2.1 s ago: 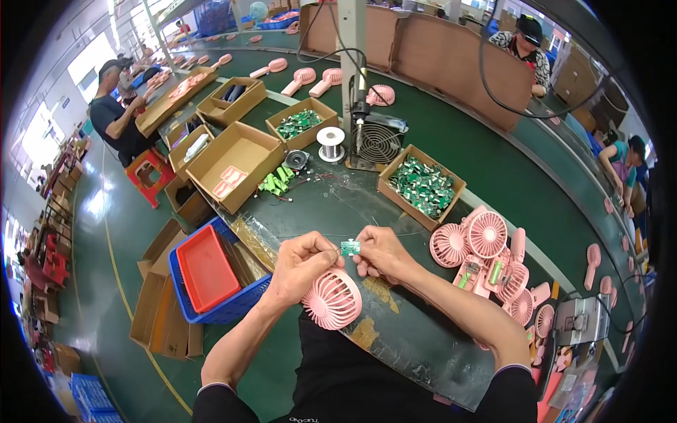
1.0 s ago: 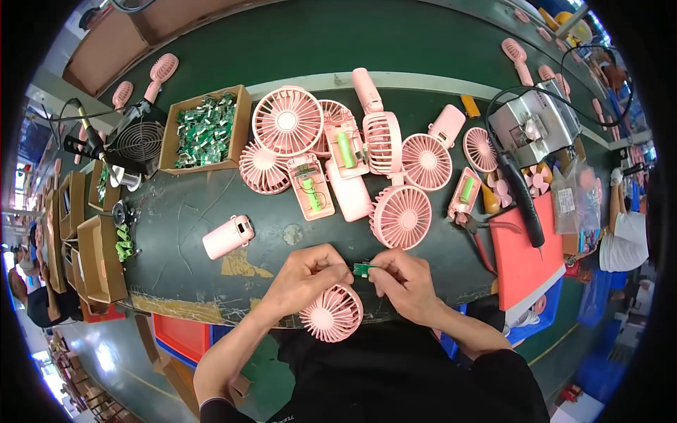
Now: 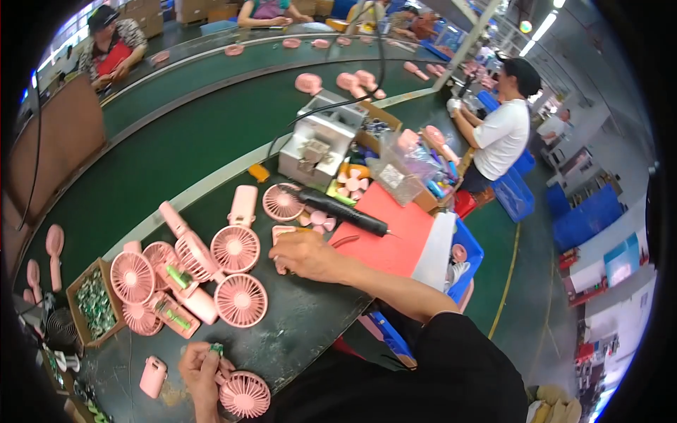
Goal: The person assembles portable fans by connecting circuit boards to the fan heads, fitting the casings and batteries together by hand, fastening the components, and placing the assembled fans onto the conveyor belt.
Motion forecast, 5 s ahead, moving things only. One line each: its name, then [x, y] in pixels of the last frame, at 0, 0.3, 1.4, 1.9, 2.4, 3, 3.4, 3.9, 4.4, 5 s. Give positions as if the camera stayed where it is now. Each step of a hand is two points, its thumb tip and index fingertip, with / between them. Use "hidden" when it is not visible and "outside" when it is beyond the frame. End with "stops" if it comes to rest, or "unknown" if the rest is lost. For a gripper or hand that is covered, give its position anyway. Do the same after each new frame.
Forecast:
small green circuit board: [216, 349] [231, 333] [225, 356] [223, 364] [219, 371] [220, 374] [220, 374] [217, 374] [219, 373] [208, 361]
pink handle casing with green battery: [282, 243] [287, 241] [250, 358] [244, 373] [238, 358] [236, 360] [235, 363] [238, 372] [238, 377] [232, 374]
left hand: [213, 351]/[214, 349] [225, 342]/[227, 341] [213, 358]/[222, 355] [226, 370]/[217, 354] [225, 377]/[217, 364] [226, 379]/[219, 367] [226, 380]/[220, 369] [225, 378]/[218, 368] [228, 377]/[218, 367] [262, 411]/[232, 389]
right hand: [286, 264]/[280, 256] [305, 236]/[298, 232] [253, 350]/[253, 343] [244, 359]/[235, 355] [234, 366]/[221, 354] [233, 367]/[218, 353] [235, 368]/[214, 356] [229, 369]/[211, 359] [228, 364]/[206, 354] [225, 352]/[194, 344]

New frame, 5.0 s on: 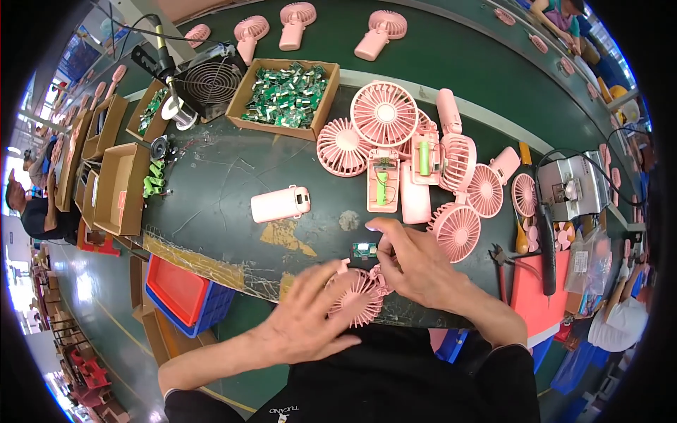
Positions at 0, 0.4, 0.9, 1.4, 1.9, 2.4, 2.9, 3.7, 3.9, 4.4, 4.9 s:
pink round fan head: [355, 297] [343, 270] [343, 270] [340, 282] [413, 204] [427, 230] [391, 235] [356, 233] [345, 230] [352, 228] [356, 228]
small green circuit board: [364, 250] [378, 246] [387, 283] [389, 284] [392, 284] [386, 291] [379, 298] [367, 302] [360, 292] [353, 285] [362, 272]
pink handle casing with green battery: [381, 283] [380, 290] [366, 321] [376, 328] [361, 312] [344, 276] [346, 276] [330, 306] [325, 302] [333, 304] [344, 302]
left hand: [350, 330]/[361, 295] [332, 317]/[330, 290] [379, 341]/[377, 322] [384, 340]/[386, 325] [373, 311]/[379, 304] [349, 257]/[361, 264] [365, 279]/[367, 274] [342, 273]/[351, 283] [335, 268]/[345, 280] [340, 262]/[353, 273] [346, 268]/[367, 269]
right hand: [385, 256]/[374, 225] [391, 263]/[389, 237] [397, 287]/[400, 266] [354, 305]/[318, 261] [466, 198]/[407, 160] [479, 220]/[411, 159] [410, 228]/[385, 172] [360, 220]/[352, 199] [379, 256]/[380, 223] [363, 287]/[354, 274] [369, 278]/[369, 262]

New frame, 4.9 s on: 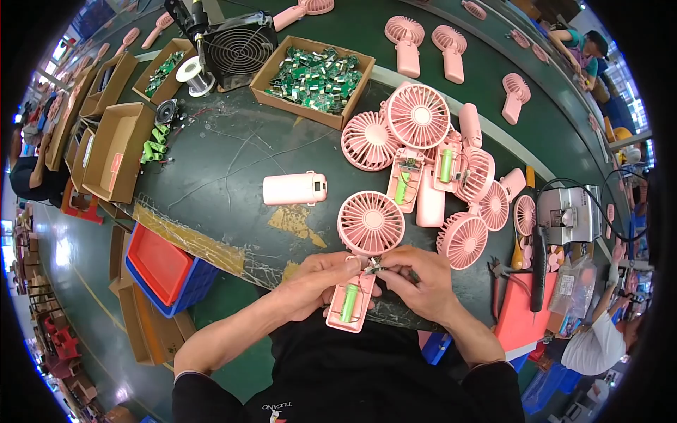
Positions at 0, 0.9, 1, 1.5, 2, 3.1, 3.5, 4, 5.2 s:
pink round fan head: [371, 223] [375, 228] [374, 228] [370, 227] [370, 225] [371, 225] [349, 222] [350, 232] [343, 233]
small green circuit board: [374, 269] [372, 271] [371, 272] [367, 274] [367, 273] [372, 273] [361, 272] hidden hidden
pink handle casing with green battery: [351, 297] [367, 300] [367, 300] [367, 298] [368, 297] [370, 296] [360, 293] stops
left hand: [359, 263]/[375, 266] [366, 287]/[381, 278] [366, 287]/[381, 275] [361, 289]/[380, 272] [362, 286]/[379, 271] [370, 274]/[381, 277] [361, 274]/[369, 271] [358, 280]/[359, 277] [360, 281]/[357, 282]
right hand: [379, 275]/[384, 260] [380, 286]/[380, 278] [379, 286]/[379, 278] [378, 286]/[377, 279] [379, 290]/[375, 273] [388, 280]/[386, 273] [392, 277]/[390, 269] [378, 272]/[380, 269] [375, 273]/[380, 270]

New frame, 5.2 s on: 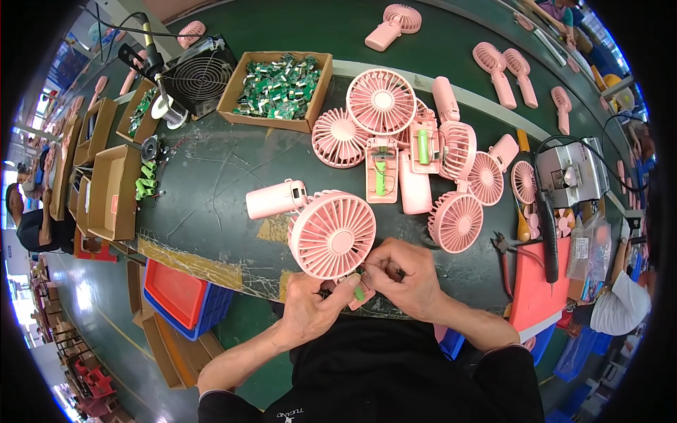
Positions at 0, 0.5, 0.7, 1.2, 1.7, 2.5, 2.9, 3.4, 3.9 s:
pink round fan head: [332, 235] [317, 237] [327, 248] [316, 234] [322, 245] [251, 248] [267, 235] [282, 219] [283, 213]
small green circuit board: hidden hidden hidden hidden hidden [290, 283] [302, 271] [320, 254] [323, 242]
pink handle casing with green battery: [359, 292] [354, 276] [355, 277] [359, 280] [350, 290] [304, 297] [315, 290] [334, 273] [340, 258]
pink handle cover: [276, 199] [276, 199] [276, 199] [276, 199] [276, 199] [313, 213] [336, 221] [383, 247] [364, 246]
left hand: [354, 280]/[352, 281] [347, 273]/[346, 255] [353, 276]/[346, 258] [347, 273]/[349, 256] [342, 285]/[340, 265] [283, 279]/[298, 274] [294, 270]/[309, 269] [314, 253]/[328, 251] [309, 234]/[332, 231]
right hand: [369, 270]/[373, 267] [368, 267]/[365, 256] [368, 268]/[363, 255] [376, 257]/[375, 253] [356, 273]/[360, 265] [291, 213]/[261, 196] [344, 235]/[325, 184] [398, 262]/[382, 229] [373, 266]/[376, 230]

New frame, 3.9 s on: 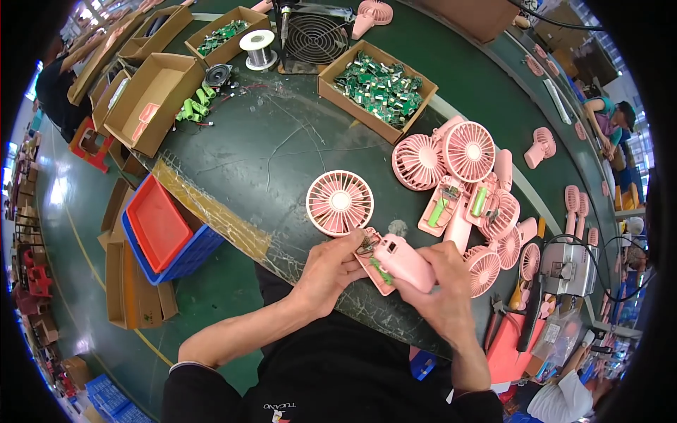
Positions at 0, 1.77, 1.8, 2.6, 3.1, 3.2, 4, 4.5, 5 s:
pink round fan head: [340, 203] [331, 200] [321, 198] [325, 193] [331, 201] [336, 200] [348, 201] stops
pink handle cover: [404, 263] [367, 250] [359, 246] [361, 239] [369, 251] [372, 251] [381, 255] stops
left hand: [360, 234]/[375, 239] [358, 228]/[369, 231] [352, 226]/[362, 228] [344, 215]/[348, 215] [351, 227]/[353, 227] [353, 227]/[356, 228] [368, 235]/[372, 235] [372, 236]/[377, 240] [370, 235]/[373, 236]
right hand: [402, 283]/[420, 253] [366, 271]/[378, 248] [363, 269]/[375, 246] [359, 259]/[374, 242] [365, 269]/[385, 253] [368, 268]/[387, 252] [375, 267]/[392, 259] [377, 276]/[398, 265] [376, 273]/[395, 263]

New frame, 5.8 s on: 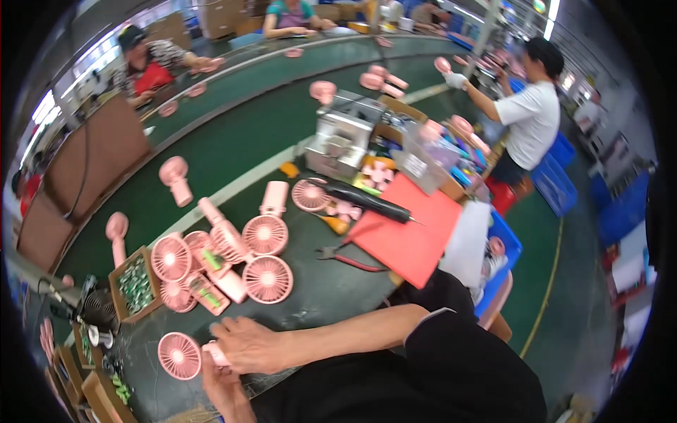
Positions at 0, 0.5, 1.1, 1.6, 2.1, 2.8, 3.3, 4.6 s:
pink round fan head: [180, 355] [180, 317] [175, 324] [189, 333] [176, 290] [189, 237] [176, 249] [201, 211]
pink handle cover: [218, 354] [227, 321] [226, 324] [244, 326] [237, 291] [239, 255] [227, 263] [248, 226]
left hand: [203, 354]/[210, 344] [204, 320]/[214, 308] [199, 323]/[207, 310] [224, 330]/[223, 320] [202, 306]/[220, 292] [225, 253]/[227, 251] [207, 261]/[213, 261] [226, 222]/[237, 220]
right hand: [237, 362]/[223, 346] [245, 338]/[244, 317] [247, 336]/[240, 313] [264, 339]/[255, 320] [254, 305]/[242, 278] [242, 267]/[234, 240] [230, 275]/[224, 248] [253, 243]/[255, 217]

